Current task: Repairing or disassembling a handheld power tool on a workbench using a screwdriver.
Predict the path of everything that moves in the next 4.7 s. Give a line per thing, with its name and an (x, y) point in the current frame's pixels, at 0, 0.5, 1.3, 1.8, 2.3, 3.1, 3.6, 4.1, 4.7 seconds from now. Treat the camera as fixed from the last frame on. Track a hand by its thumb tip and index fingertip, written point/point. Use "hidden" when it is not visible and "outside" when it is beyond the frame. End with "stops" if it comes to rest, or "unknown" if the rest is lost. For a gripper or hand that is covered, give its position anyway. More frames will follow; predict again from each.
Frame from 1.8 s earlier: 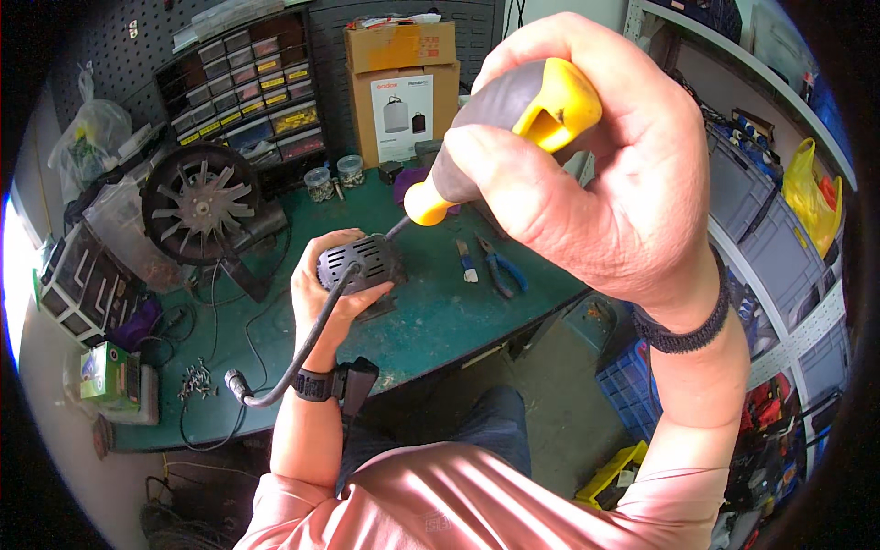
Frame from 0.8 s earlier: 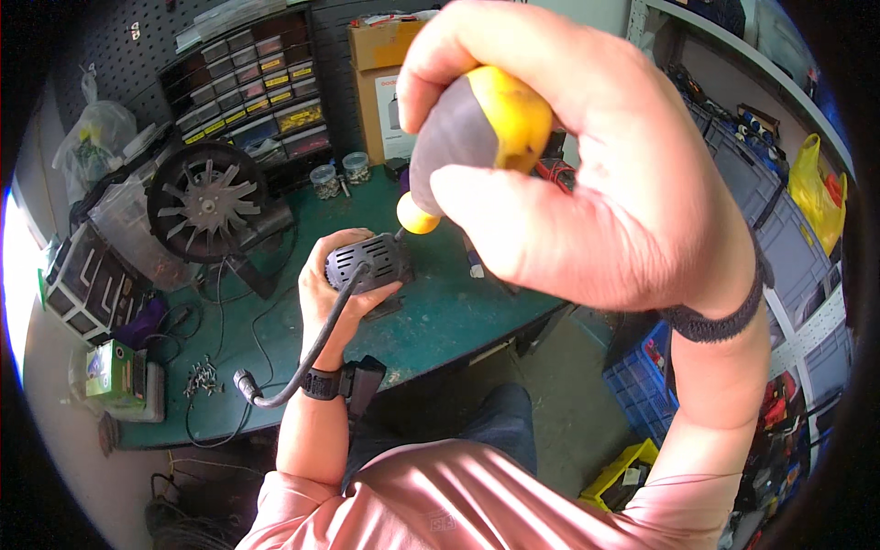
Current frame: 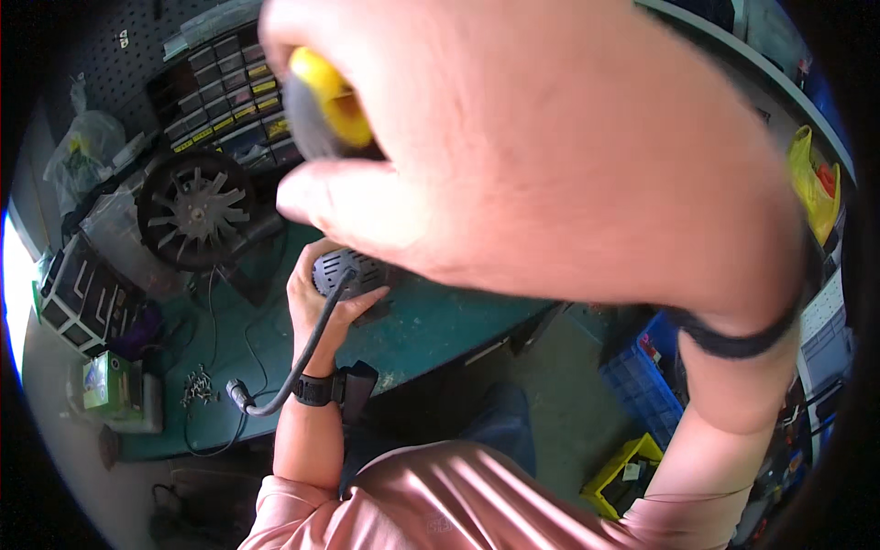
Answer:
black corded power tool: (352, 275) (363, 261) (363, 258) (367, 262) hidden hidden (319, 222) (311, 242) (351, 288)
yellow and black screwdriver: (327, 117) (360, 189) (346, 189) hidden hidden hidden hidden hidden hidden
left hand: (380, 286)/(346, 253) (389, 279)/(355, 239) (393, 276)/(359, 238) (397, 278)/(362, 240) (351, 292)/(311, 260) (368, 278)/(330, 239) (316, 217)/(297, 196) (306, 271)/(294, 247) (372, 325)/(331, 263)
right hand: (534, 251)/(553, 193) (341, 230)/(348, 148) (310, 180)/(348, 127) (307, 142)/(336, 99) (288, 233)/(302, 192) (371, 148)/(378, 123) (583, 399)/(591, 397) (513, 350)/(522, 331) (370, 292)/(357, 256)

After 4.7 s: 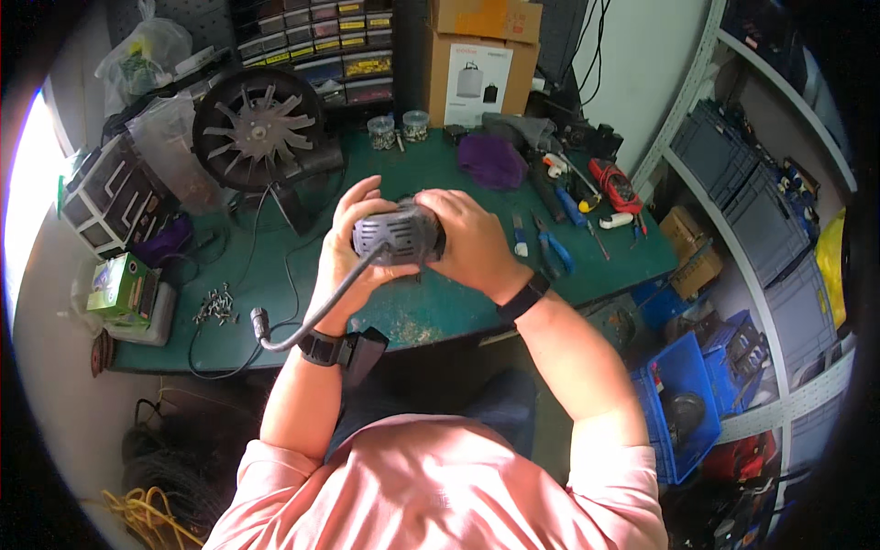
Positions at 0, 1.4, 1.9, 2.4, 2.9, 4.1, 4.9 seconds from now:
yellow and black screwdriver: hidden hidden hidden hidden hidden (521, 398) (484, 404)
left hand: (421, 274)/(392, 203) (363, 285)/(358, 223) (358, 296)/(367, 242) (359, 312)/(378, 243) (500, 433)/(524, 405) (508, 389)/(515, 371) (511, 327)/(503, 320)
right hand: (422, 242)/(419, 201) (413, 235)/(401, 214) (453, 285)/(450, 236) (576, 418)/(586, 405) (554, 496)/(563, 490) (538, 397)/(539, 399) (480, 411)/(483, 413)

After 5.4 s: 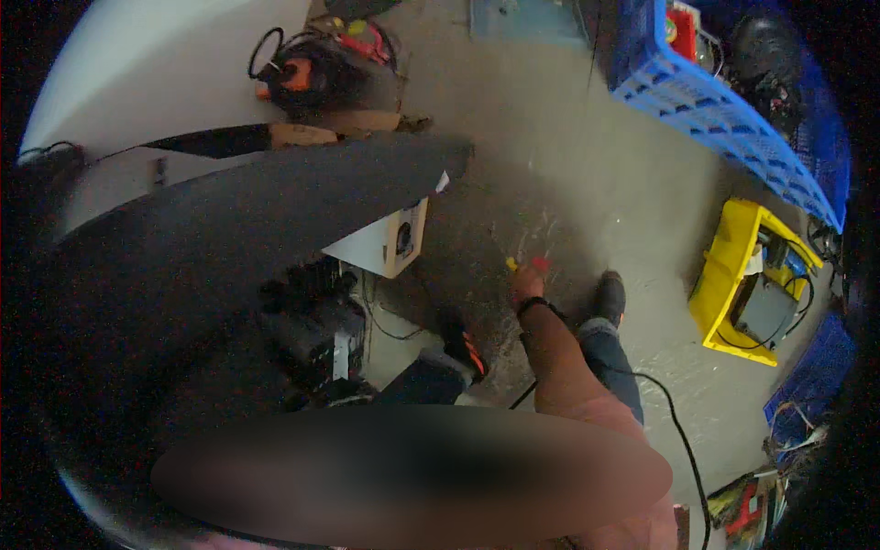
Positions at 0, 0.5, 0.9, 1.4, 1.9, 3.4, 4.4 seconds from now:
black corded power tool: (228, 520) (228, 520) (228, 520) (228, 520) (230, 520) (189, 549) outside
yellow and black screwdriver: (513, 265) (496, 322) (461, 417) outside outside hidden hidden
left hand: (274, 513)/(280, 484) outside outside (275, 543)/(246, 544) (277, 540)/(249, 549) outside outside
right hand: (507, 277)/(513, 272) (506, 281)/(508, 271) (480, 417)/(465, 396) outside outside unknown

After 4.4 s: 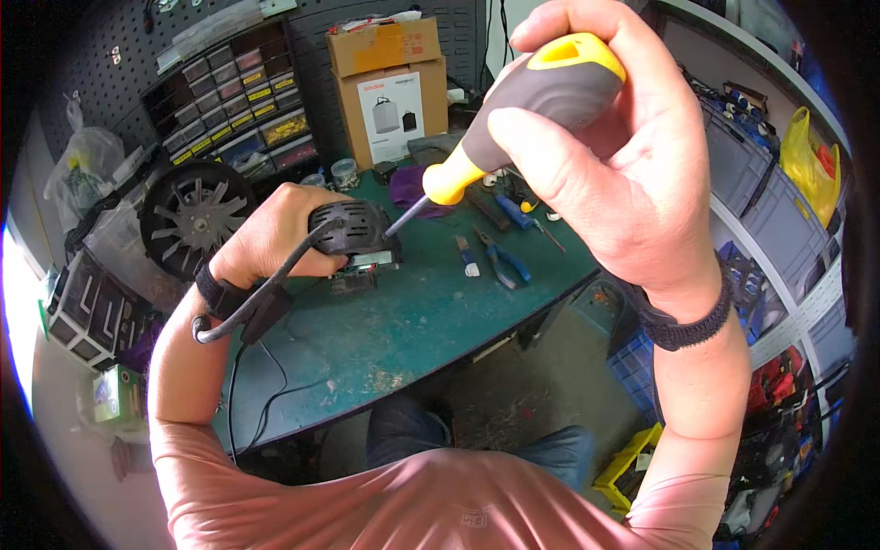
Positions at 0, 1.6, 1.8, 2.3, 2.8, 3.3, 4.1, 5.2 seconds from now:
black corded power tool: (355, 239) (353, 225) (355, 221) (354, 221) (350, 219) (365, 221) (350, 219) (356, 215)
yellow and black screwdriver: (474, 158) (388, 112) (387, 124) (384, 141) (367, 138) (361, 127) (358, 153) (350, 147)
left hand: (334, 260)/(351, 222) (331, 246)/(342, 212) (332, 242)/(342, 209) (332, 241)/(340, 206) (329, 238)/(333, 205) (341, 244)/(351, 207) (328, 237)/(333, 201) (332, 240)/(339, 202)
right hand: (475, 130)/(483, 31) (351, 83)/(385, 61) (332, 66)/(361, 42) (283, 90)/(301, 58) (288, 105)/(295, 69) (376, 105)/(406, 78) (393, 143)/(418, 124) (401, 97)/(413, 83)

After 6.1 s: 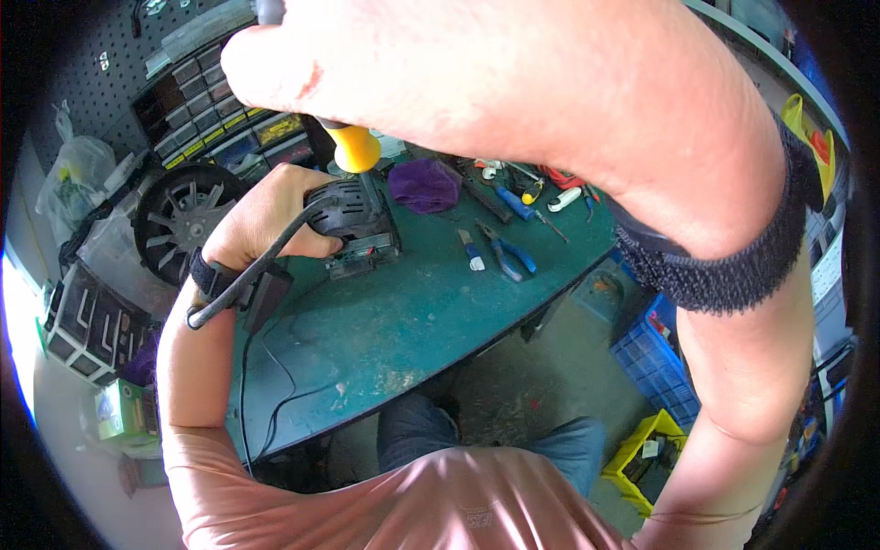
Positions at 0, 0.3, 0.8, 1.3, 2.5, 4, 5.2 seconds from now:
black corded power tool: (353, 220) (361, 255) (373, 220) (344, 214) (373, 287) (443, 322) (452, 299)
yellow and black screwdriver: (352, 143) (368, 222) (523, 204) (533, 177) (423, 273) (531, 364) (520, 384)
left hand: (330, 244)/(338, 206) (341, 247)/(357, 207) (357, 242)/(375, 201) (322, 220)/(329, 177) (358, 311)/(372, 251) (437, 366)/(476, 326) (463, 358)/(484, 299)
right hand: (502, 158)/(503, 145) (480, 252)/(483, 233) (531, 178)/(531, 142) (569, 137)/(577, 115) (408, 310)/(396, 242) (516, 369)/(531, 347) (483, 332)/(491, 336)

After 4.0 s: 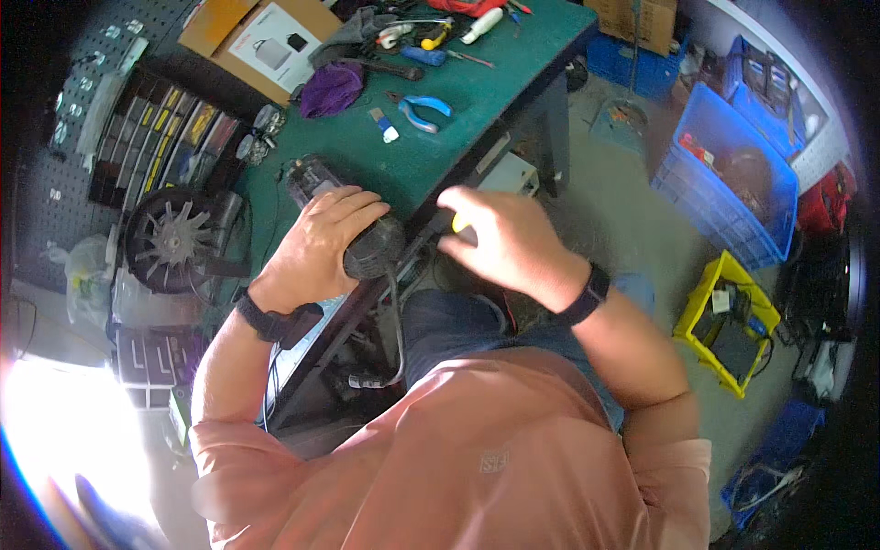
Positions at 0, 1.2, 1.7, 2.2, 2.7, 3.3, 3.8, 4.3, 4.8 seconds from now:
black corded power tool: (344, 216) (353, 186) (369, 191) (378, 185) (375, 187) (382, 190) stops
yellow and black screwdriver: (463, 227) (475, 254) (506, 255) (570, 224) (528, 217) (491, 215) (487, 218) stops
left hand: (363, 263)/(383, 205) (392, 243)/(367, 173) (384, 221)/(396, 162) (368, 216)/(393, 155) (353, 229)/(389, 146) (368, 227)/(395, 154) (372, 228)/(394, 156) (377, 235)/(394, 154) (380, 236)/(394, 156)
right hand: (448, 238)/(452, 207) (406, 207)/(426, 207) (433, 226)/(448, 209) (610, 169)/(603, 175) (572, 185)/(563, 193) (528, 199)/(533, 199) (519, 213)/(543, 202) (512, 252)/(522, 205) (515, 219)/(514, 236)

